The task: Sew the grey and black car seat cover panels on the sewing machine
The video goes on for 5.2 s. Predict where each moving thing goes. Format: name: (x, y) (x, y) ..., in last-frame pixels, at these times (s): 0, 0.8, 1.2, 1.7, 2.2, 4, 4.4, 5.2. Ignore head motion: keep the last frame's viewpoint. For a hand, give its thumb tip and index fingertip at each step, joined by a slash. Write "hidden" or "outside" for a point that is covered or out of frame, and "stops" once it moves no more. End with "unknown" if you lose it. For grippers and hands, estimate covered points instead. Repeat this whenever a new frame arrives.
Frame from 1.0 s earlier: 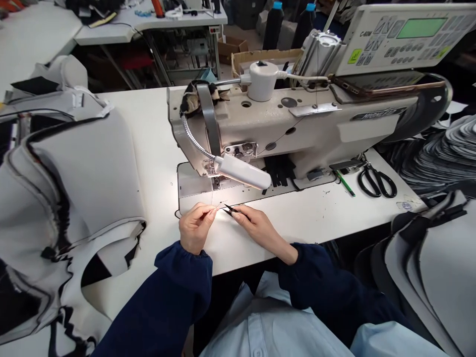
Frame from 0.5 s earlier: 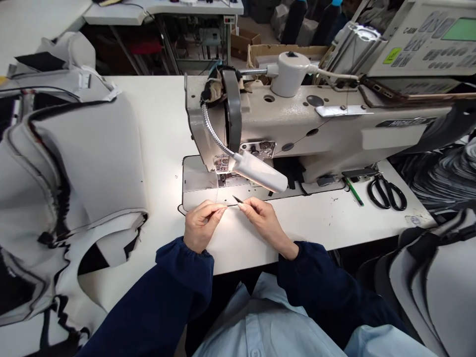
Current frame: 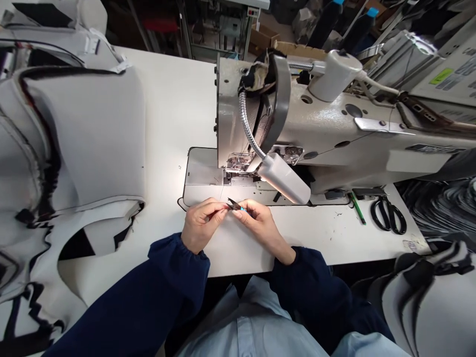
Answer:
blue-handled thread snips: (239, 207) (253, 197) (238, 212) (239, 207) (239, 219) (245, 197) (250, 200) (269, 198)
thin sewing thread: (226, 206) (223, 201) (226, 205) (223, 205) (226, 209) hidden (201, 219) (224, 175)
left hand: (226, 209)/(230, 214) (220, 202)/(226, 207) (221, 207)/(228, 210) (216, 203)/(224, 208) (220, 209)/(227, 216) unknown
right hand: (233, 211)/(238, 218) (252, 199)/(252, 208) (235, 213)/(238, 224) (233, 207)/(243, 216) (229, 210)/(238, 218) (247, 195)/(244, 197) (247, 197)/(249, 198) (263, 201)/(265, 199)

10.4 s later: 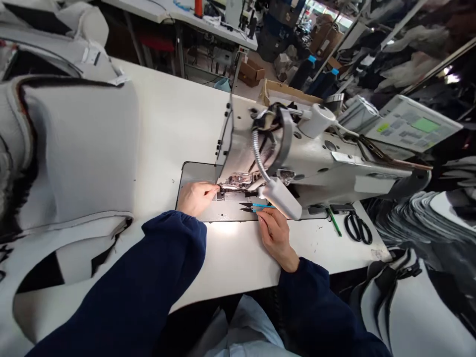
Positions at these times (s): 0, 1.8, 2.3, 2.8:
left hand: (214, 189)/(219, 192) (215, 189)/(216, 195) (214, 190)/(216, 197) (212, 192)/(215, 200)
right hand: (264, 220)/(255, 213) (282, 204)/(272, 199) (272, 201)/(262, 203) (268, 200)/(264, 205)

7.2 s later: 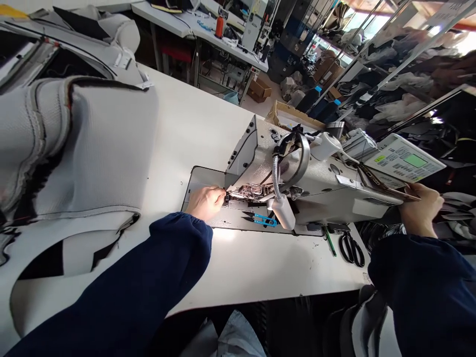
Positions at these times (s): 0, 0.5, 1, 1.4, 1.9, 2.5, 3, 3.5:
thin sewing thread: (226, 191) (226, 192) (226, 192) (227, 192) (228, 193) (226, 193) (227, 195) (227, 201)
sewing machine handwheel: (411, 200) (411, 201) (411, 201) (410, 200) (409, 201) (423, 210) stops
right hand: (402, 188)/(404, 186) (401, 187)/(404, 186) (402, 188)/(404, 186) (403, 187)/(404, 185) (402, 187)/(404, 185) (258, 237)/(251, 221) (228, 195)/(227, 201) (232, 216)/(230, 223)

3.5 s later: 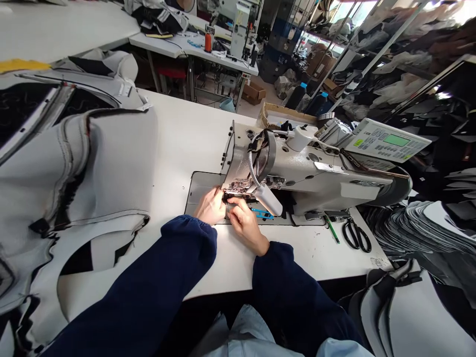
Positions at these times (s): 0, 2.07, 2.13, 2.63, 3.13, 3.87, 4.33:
grey and black car seat cover: (71, 174) (71, 174) (71, 174) (71, 174) (71, 174) outside outside

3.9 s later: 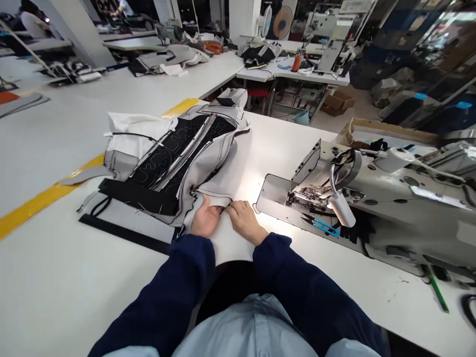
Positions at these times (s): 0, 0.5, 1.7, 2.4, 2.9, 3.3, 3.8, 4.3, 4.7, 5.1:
grey and black car seat cover: (173, 169) (174, 166) (185, 163) (204, 158) (206, 156) (209, 155) (212, 160) (206, 168) (211, 163) (213, 161)
left hand: (204, 191)/(213, 184) (200, 190)/(211, 192) (249, 223)/(261, 217) (267, 216)/(271, 220) (272, 205)/(276, 208) (267, 210)/(277, 214) (273, 204)/(281, 208) (277, 205)/(285, 201) (281, 203)/(284, 203) (283, 201)/(282, 205)
right hand: (232, 211)/(227, 212) (226, 224)/(217, 217) (213, 227)/(208, 221) (247, 229)/(246, 225) (253, 217)/(252, 208) (265, 219)/(259, 215) (265, 219)/(261, 216) (272, 217)/(268, 217) (276, 216)/(272, 219) (279, 216)/(275, 220)

